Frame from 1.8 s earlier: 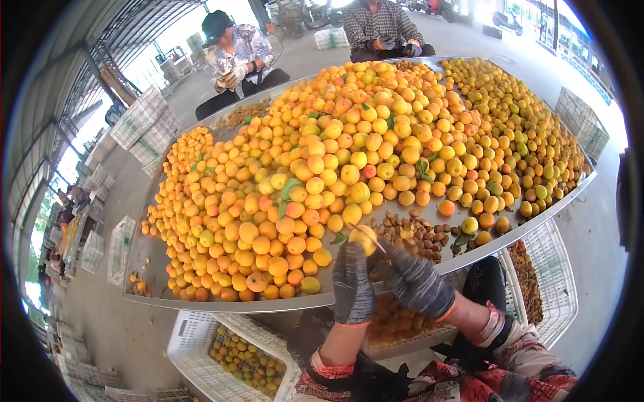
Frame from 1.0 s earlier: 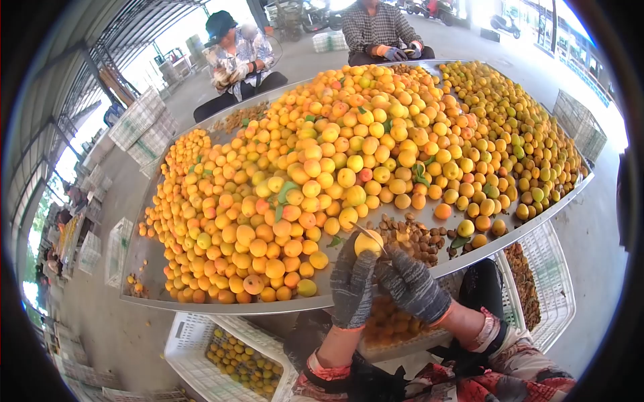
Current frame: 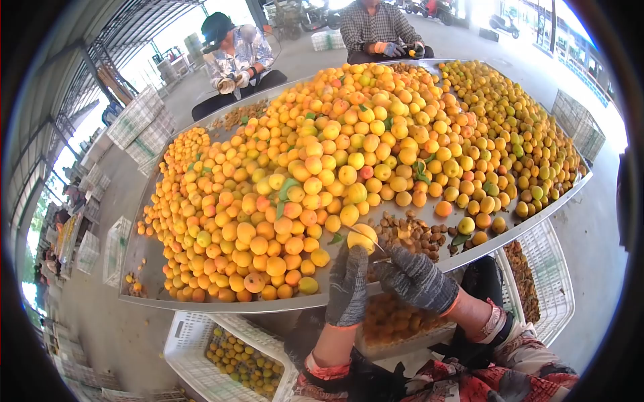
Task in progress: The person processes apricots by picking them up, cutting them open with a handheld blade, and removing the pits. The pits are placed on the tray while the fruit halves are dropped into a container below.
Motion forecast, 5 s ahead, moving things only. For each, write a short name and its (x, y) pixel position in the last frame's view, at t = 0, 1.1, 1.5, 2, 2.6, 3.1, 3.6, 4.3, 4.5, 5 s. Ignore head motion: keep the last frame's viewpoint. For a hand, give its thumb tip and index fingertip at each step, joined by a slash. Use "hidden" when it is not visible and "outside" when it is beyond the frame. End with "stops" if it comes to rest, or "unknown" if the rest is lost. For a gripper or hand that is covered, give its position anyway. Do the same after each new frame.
curved knife with red handle: (380, 249) (374, 258) (367, 253) (399, 244) (402, 229) (428, 234) (407, 235) (445, 197) (453, 191) (446, 192)
yellow apricot: (362, 239) (361, 246) (357, 248) (376, 261) (366, 248) (403, 249) (378, 252) (377, 259) (383, 251) (367, 250)
left hand: (361, 251)/(361, 242) (352, 246)/(349, 235) (356, 248)/(356, 241) (371, 261)/(376, 252) (339, 247)/(350, 239) (391, 276)/(390, 264) (375, 250)/(372, 235) (374, 251)/(373, 236) (396, 257)/(383, 231) (355, 247)/(372, 235)
right hand: (387, 284)/(379, 264) (380, 282)/(370, 263) (376, 285)/(369, 265) (403, 281)/(390, 237) (382, 259)/(384, 242) (417, 267)/(416, 248) (388, 265)/(385, 248) (437, 190)/(426, 197) (437, 188)/(428, 184) (428, 189)/(417, 180)

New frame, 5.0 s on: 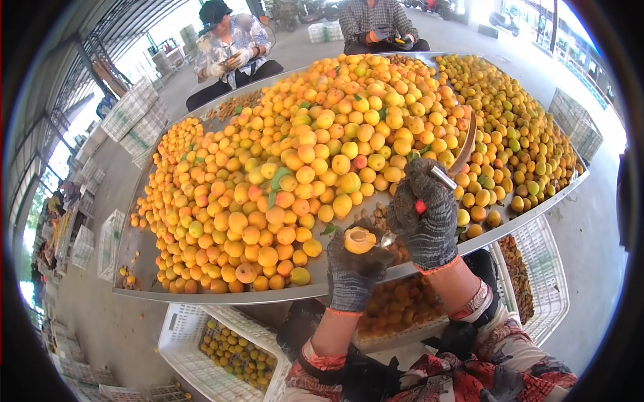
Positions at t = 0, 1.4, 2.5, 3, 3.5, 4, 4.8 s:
curved knife with red handle: (441, 181) (400, 188) (383, 243) (438, 197) (431, 194) (407, 191) (387, 209)
yellow apricot: (359, 240) (366, 251) (356, 247) (359, 266) hidden hidden hidden
red-blushed apricot: (438, 200) (438, 200) (438, 200) (432, 203) (426, 205) (406, 199) (348, 228)
left hand: (347, 237)/(365, 225) (382, 248)/(368, 234) (339, 231)/(363, 227) (401, 275)/(404, 271) (388, 256)/(392, 252) (373, 239)/(380, 239) (345, 238)/(342, 216)
right hand: (423, 177)/(412, 168) (393, 177)/(385, 173) (367, 262)/(370, 236) (425, 215)/(431, 202) (429, 209)/(432, 195) (405, 208)/(409, 190) (385, 231)/(381, 203)

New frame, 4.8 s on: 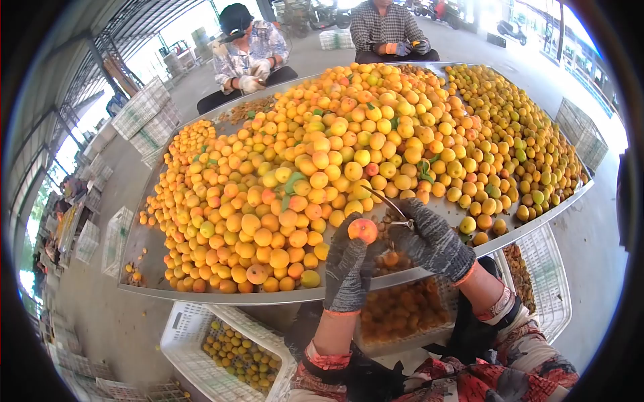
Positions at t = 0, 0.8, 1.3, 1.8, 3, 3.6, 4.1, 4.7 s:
curved knife with red handle: (399, 214) (379, 241) (374, 244) (380, 244) (366, 244) (368, 251) (376, 231) (420, 228)
red-blushed apricot: (362, 231) (364, 241) (356, 236) (362, 241) (349, 237) (345, 243) (370, 246) (377, 242)
left hand: (359, 240)/(356, 220) (363, 249)/(360, 232) (344, 238)/(351, 225) (356, 242)/(359, 234) (345, 241)/(341, 231) (337, 235)/(348, 235) (358, 238)/(366, 232) (338, 237)/(366, 235)
right hand: (397, 235)/(393, 208) (395, 270)/(388, 247) (384, 274)/(377, 252) (396, 271)/(385, 254) (381, 273)/(372, 251) (382, 277)/(376, 255) (371, 268)/(365, 229) (415, 242)/(406, 221)

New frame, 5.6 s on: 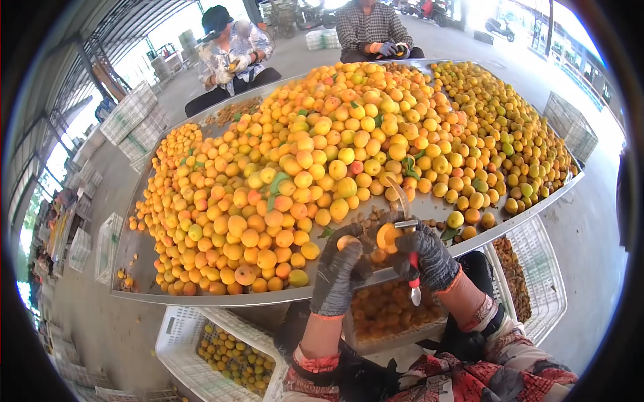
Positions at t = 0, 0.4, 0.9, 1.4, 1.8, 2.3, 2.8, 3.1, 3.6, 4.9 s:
curved knife with red handle: (408, 230) (395, 232) (396, 231) (391, 273) (356, 250) (401, 238) (413, 185) (399, 205) (396, 212) (365, 241)
red-blushed apricot: (368, 241) (363, 247) (364, 249) (333, 250) (340, 249) (349, 270) hidden hidden hidden hidden
orange apricot: (410, 194) (410, 194) (410, 194) (410, 194) (410, 194) (410, 194) (408, 192) (383, 215) (338, 238) (342, 235)
left hand: (358, 244)/(356, 233) (368, 245)/(356, 230) (376, 254)/(370, 240) (309, 233)/(334, 232) (321, 235)/(338, 236) (399, 286)/(398, 275) (389, 260)/(388, 255) (364, 239)/(361, 228) (333, 248)/(336, 224) (337, 239)/(335, 223)
right hand: (403, 237)/(392, 229) (389, 245)/(381, 231) (390, 236)/(378, 226) (392, 296)/(381, 277) (357, 262)/(345, 241) (396, 252)/(390, 233) (411, 204)/(409, 181) (393, 224)/(388, 204) (402, 244)/(391, 219) (380, 270)/(368, 251)

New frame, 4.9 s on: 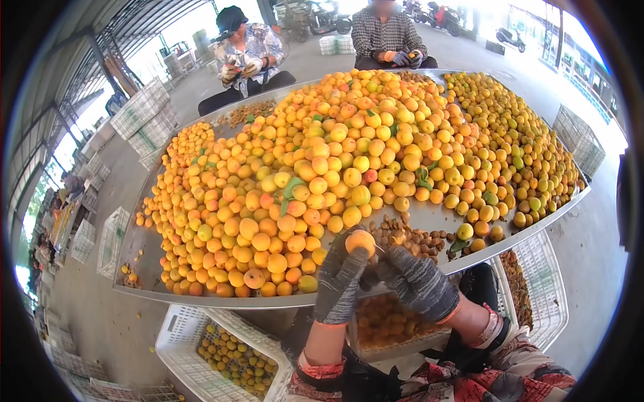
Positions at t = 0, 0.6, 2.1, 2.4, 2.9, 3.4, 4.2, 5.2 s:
curved knife with red handle: (380, 250) (381, 254) (377, 243) (368, 249) (373, 240) (363, 246) stops
left hand: (354, 248)/(352, 231) (358, 249)/(354, 232) (366, 249)/(363, 233) (337, 240)/(363, 241) (345, 243)/(350, 230) (339, 241)/(345, 232) (355, 248)/(350, 240) (356, 247)/(354, 241)
right hand: (393, 279)/(383, 260) (387, 279)/(379, 253) (394, 272)/(376, 261) (376, 274)/(374, 247) (383, 268)/(378, 245) (369, 270)/(368, 250) (373, 281)/(365, 248) (377, 272)/(364, 250)

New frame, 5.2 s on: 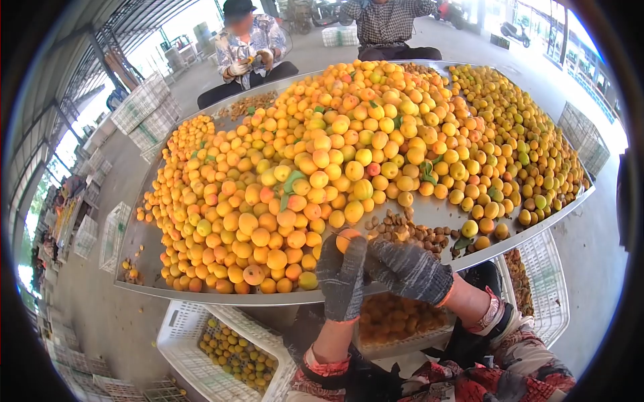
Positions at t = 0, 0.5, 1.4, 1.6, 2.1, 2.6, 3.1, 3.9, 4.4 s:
curved knife with red handle: (362, 246) (367, 249) (402, 232) (420, 231) (423, 247) (436, 239) (546, 303) (514, 276) (532, 208)
orange apricot: (349, 241) (356, 239) (369, 244) (388, 249) (399, 253) (370, 247) (372, 245) (363, 240) (367, 237)
left hand: (357, 245)/(355, 239) (353, 241)/(354, 235) (346, 249)/(353, 242) (365, 259)/(371, 248) (397, 269)/(396, 260) (370, 249)/(373, 245) (371, 248)/(373, 241) (366, 248)/(359, 233) (365, 247)/(359, 225)
right hand: (378, 272)/(365, 249) (376, 271)/(364, 250) (391, 239)/(377, 227) (416, 234)/(398, 222) (414, 260)/(403, 238) (421, 232)/(412, 217) (468, 239)/(449, 213) (523, 202)/(493, 139) (556, 228)/(540, 145)

